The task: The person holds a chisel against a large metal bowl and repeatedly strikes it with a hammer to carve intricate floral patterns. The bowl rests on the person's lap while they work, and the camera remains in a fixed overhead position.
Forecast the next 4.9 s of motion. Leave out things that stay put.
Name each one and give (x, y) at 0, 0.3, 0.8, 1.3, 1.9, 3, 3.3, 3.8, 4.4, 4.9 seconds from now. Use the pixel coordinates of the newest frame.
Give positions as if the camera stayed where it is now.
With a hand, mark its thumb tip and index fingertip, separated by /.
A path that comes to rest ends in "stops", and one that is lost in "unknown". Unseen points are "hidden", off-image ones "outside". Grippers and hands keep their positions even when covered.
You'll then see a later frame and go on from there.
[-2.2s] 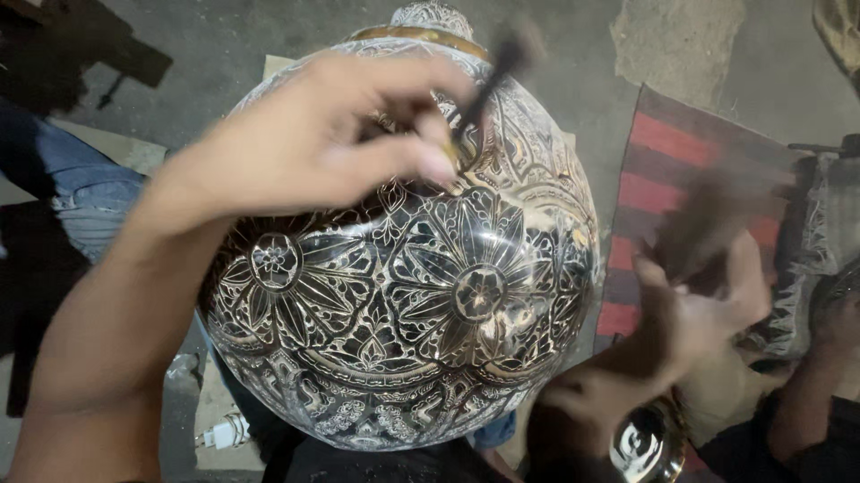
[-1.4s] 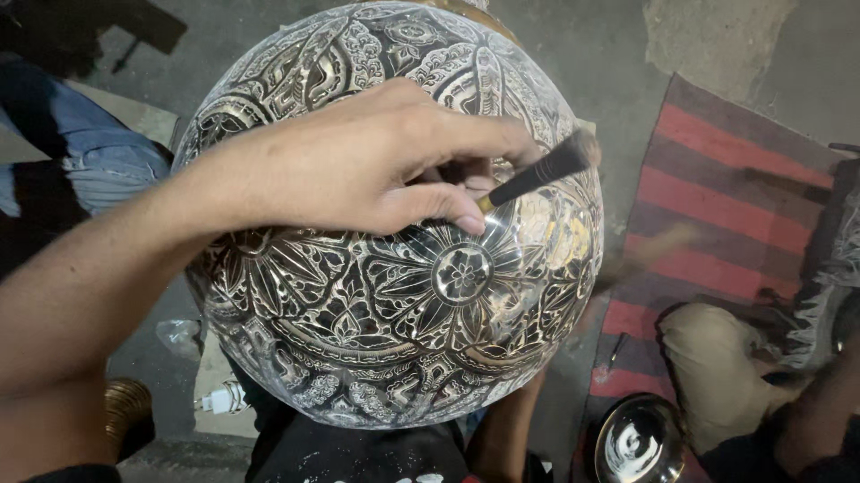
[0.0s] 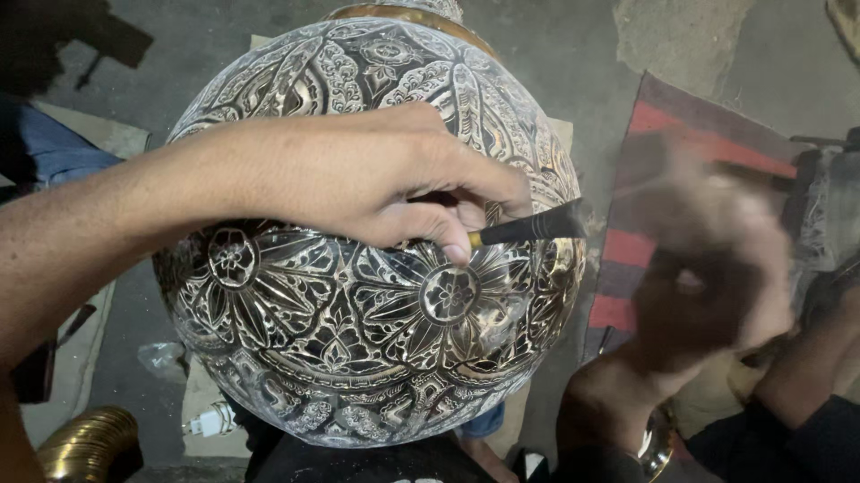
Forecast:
wooden mallet stick: (685, 215) (763, 252) (764, 246) (681, 240) (766, 249) (761, 243) (763, 248) (750, 252) (748, 238) (745, 242)
left hand: (473, 257)/(520, 223) (478, 260)/(529, 227) (477, 249)/(521, 238) (480, 233)/(539, 231) (486, 229)/(544, 235) (483, 234)/(556, 229) (483, 241)/(558, 233) (476, 247)/(518, 227) (472, 254)/(509, 233) (465, 257)/(485, 237)
right hand: (669, 216)/(808, 196) (677, 216)/(804, 203) (670, 221)/(758, 210) (681, 214)/(780, 228) (686, 226)/(750, 203) (651, 231)/(790, 217) (658, 237)/(728, 221) (665, 241)/(791, 215) (676, 208)/(799, 187) (655, 226)/(724, 204)

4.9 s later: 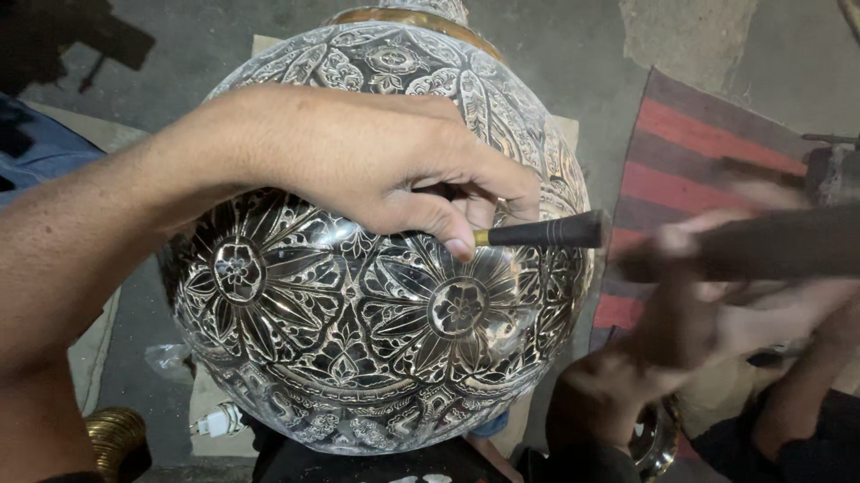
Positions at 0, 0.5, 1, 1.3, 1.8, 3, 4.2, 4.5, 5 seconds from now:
wooden mallet stick: (759, 247) (657, 221) (731, 254) (658, 222) (723, 201) (651, 210) (755, 241) (701, 232) (778, 216)
left hand: (472, 264)/(492, 243) (464, 264)/(479, 230) (464, 264)/(475, 232) (466, 264)/(470, 227) (474, 261)/(503, 223) (470, 265)/(492, 246) (481, 251)/(506, 238) stops
right hand: (666, 229)/(738, 208) (660, 225)/(718, 199) (653, 238)/(678, 236) (676, 224)/(710, 210) (657, 230)/(717, 199) (656, 224)/(685, 213) (661, 226)/(738, 202) (655, 216)/(746, 185) (657, 200)/(725, 165)

